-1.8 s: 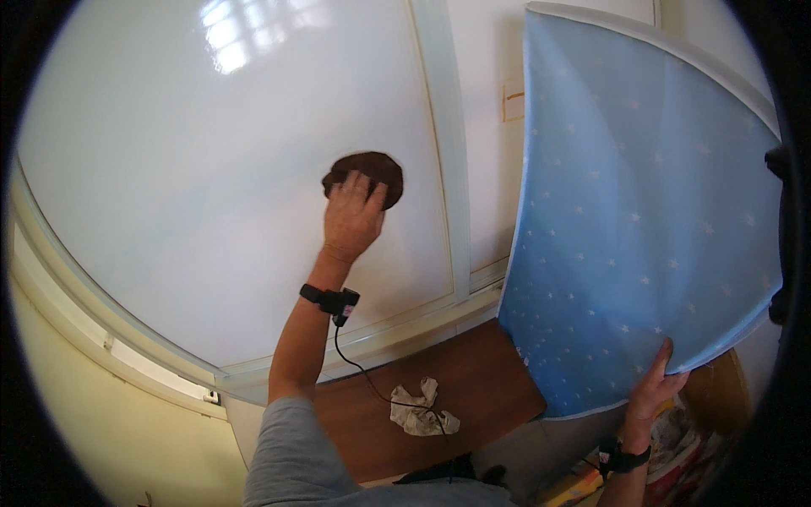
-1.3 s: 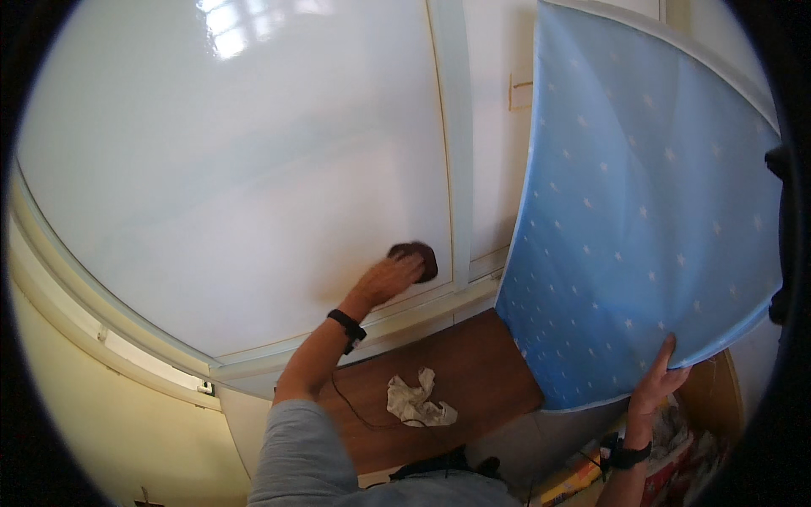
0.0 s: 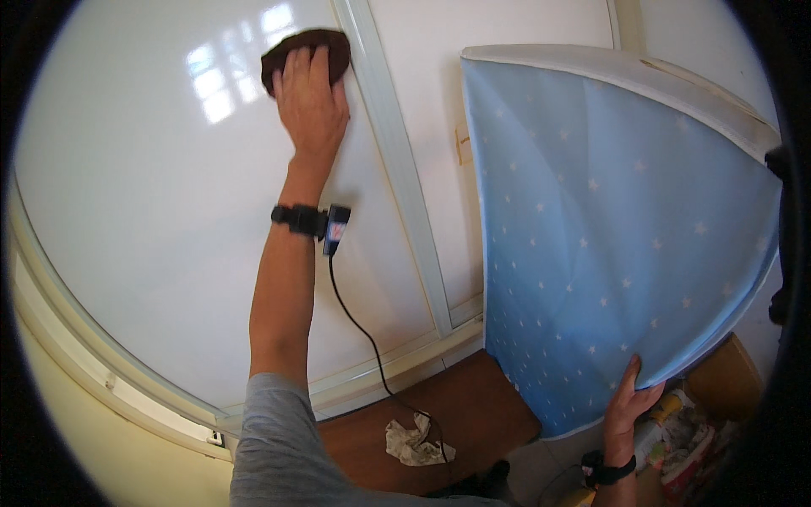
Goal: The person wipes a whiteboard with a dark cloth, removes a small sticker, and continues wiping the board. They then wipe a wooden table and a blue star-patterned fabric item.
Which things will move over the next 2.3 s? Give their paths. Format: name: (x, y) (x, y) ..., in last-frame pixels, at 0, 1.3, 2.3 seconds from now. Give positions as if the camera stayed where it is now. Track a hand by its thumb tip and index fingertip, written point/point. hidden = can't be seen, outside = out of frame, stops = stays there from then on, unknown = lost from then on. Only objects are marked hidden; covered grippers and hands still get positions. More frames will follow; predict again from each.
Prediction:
dark brown cloth: (307, 58) (433, 279) (423, 344)
left hand: (337, 82)/(328, 50) (434, 298)/(440, 285) (423, 361)/(430, 350)
right hand: (633, 359)/(649, 351) (635, 377)/(652, 371) (667, 382)/(681, 367)

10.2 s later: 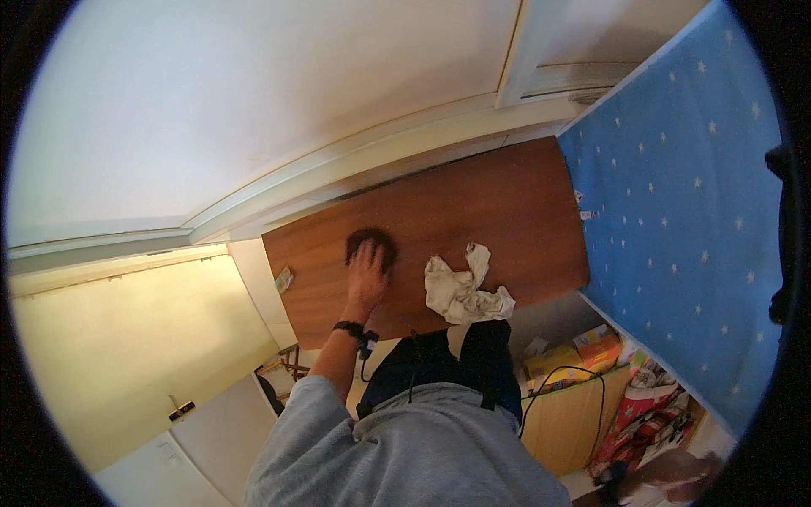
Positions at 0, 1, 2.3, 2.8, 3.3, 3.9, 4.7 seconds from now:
dark brown cloth: (370, 246) (476, 262) (332, 283) (321, 326) (381, 285) (420, 297) (472, 287)
crumpled white rag: (463, 290) (546, 244) (368, 216) stops
left hand: (386, 268)/(378, 247) (476, 286)/(482, 265) (355, 289)/(337, 273) (344, 320)/(326, 314) (396, 304)/(392, 285) (432, 320)/(433, 298) (476, 312)/(486, 292)

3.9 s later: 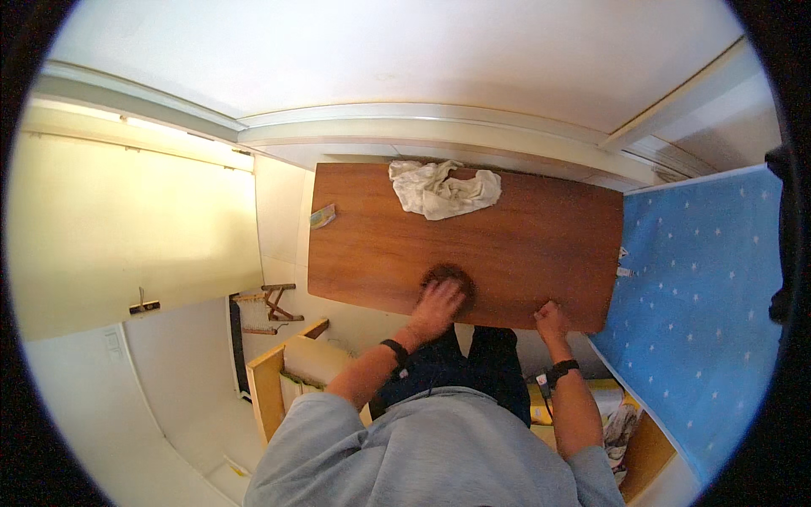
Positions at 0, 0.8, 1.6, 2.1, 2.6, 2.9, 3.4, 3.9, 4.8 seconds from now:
dark brown cloth: (447, 286) (499, 295) (544, 259) (513, 271) (468, 241) (539, 227) (493, 191) (556, 197) (566, 216)
left hand: (450, 312)/(459, 292) (493, 320)/(509, 305) (415, 267)/(404, 244) stops
right hand: (537, 314)/(543, 314) (534, 314)/(540, 312) (534, 269)/(544, 253) (506, 280)/(514, 266) (457, 256)/(468, 238) (533, 237)/(541, 225) (482, 211)/(487, 193) (545, 205)/(552, 193) (563, 227)/(572, 213)

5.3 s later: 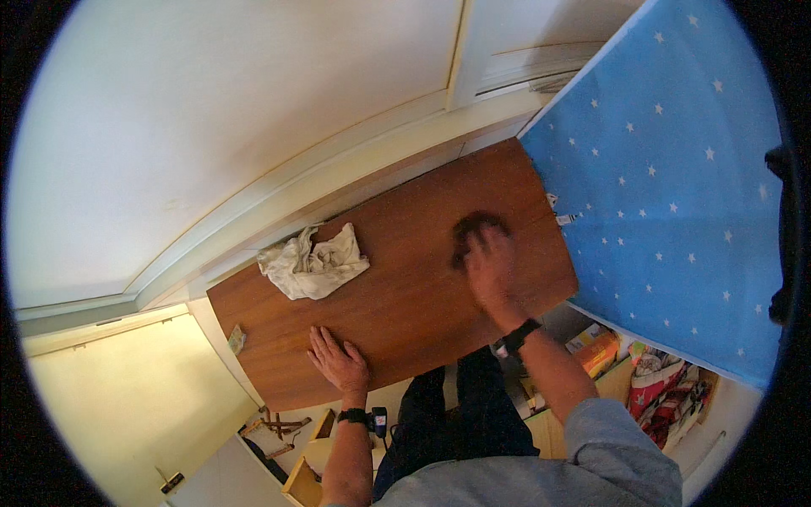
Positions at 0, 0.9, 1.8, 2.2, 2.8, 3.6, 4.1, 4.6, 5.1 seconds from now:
dark brown cloth: (479, 237) (465, 320) (484, 310) (432, 282) (398, 335) (286, 377) (282, 383) (273, 289) (356, 355)
left hand: (344, 342)/(321, 327) (339, 341)/(317, 326) (343, 340)/(321, 325) (350, 338)/(328, 324) (353, 338)/(333, 324) (302, 382)/(282, 376) (295, 390)/(278, 384) (293, 296)/(273, 283) (368, 370)/(355, 352)
right hand: (470, 255)/(475, 234) (464, 337)/(460, 321) (480, 323)/(480, 307) (423, 293)/(420, 274) (400, 344)/(387, 327) (481, 317)/(491, 270) stops

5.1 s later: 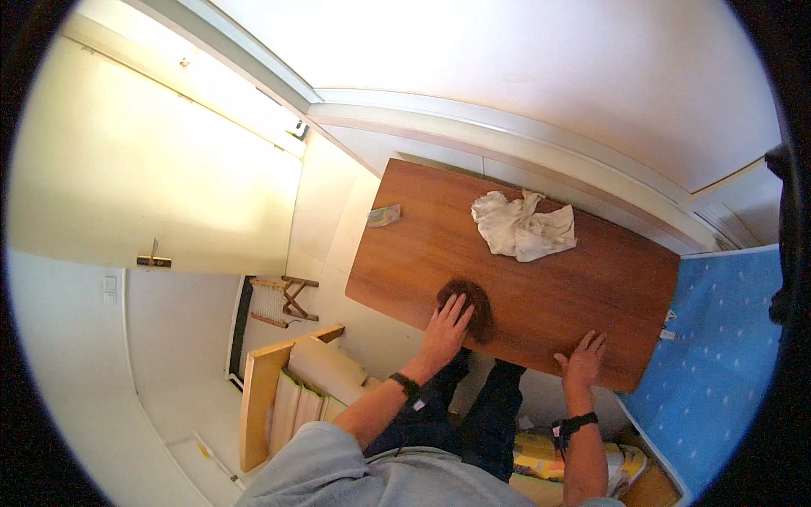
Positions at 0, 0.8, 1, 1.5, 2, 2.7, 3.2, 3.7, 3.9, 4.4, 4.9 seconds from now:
dark brown cloth: (466, 308) (385, 280) (428, 313) (429, 307) (530, 314) (594, 358) (567, 351) (616, 354) (614, 348) (593, 344) hidden
left hand: (462, 327)/(469, 305) (384, 296)/(381, 279) (426, 330)/(430, 313) (421, 323)/(431, 307) (523, 335)/(529, 313) (573, 374)/(595, 363) (552, 369)/(569, 353) (605, 365)/(620, 352) (600, 357)/(617, 346) (598, 335)/(597, 331) unknown
right hand: (556, 359)/(595, 332) (557, 354)/(594, 329) (558, 354)/(594, 329) (551, 350)/(590, 327) (583, 375)/(600, 359) unknown

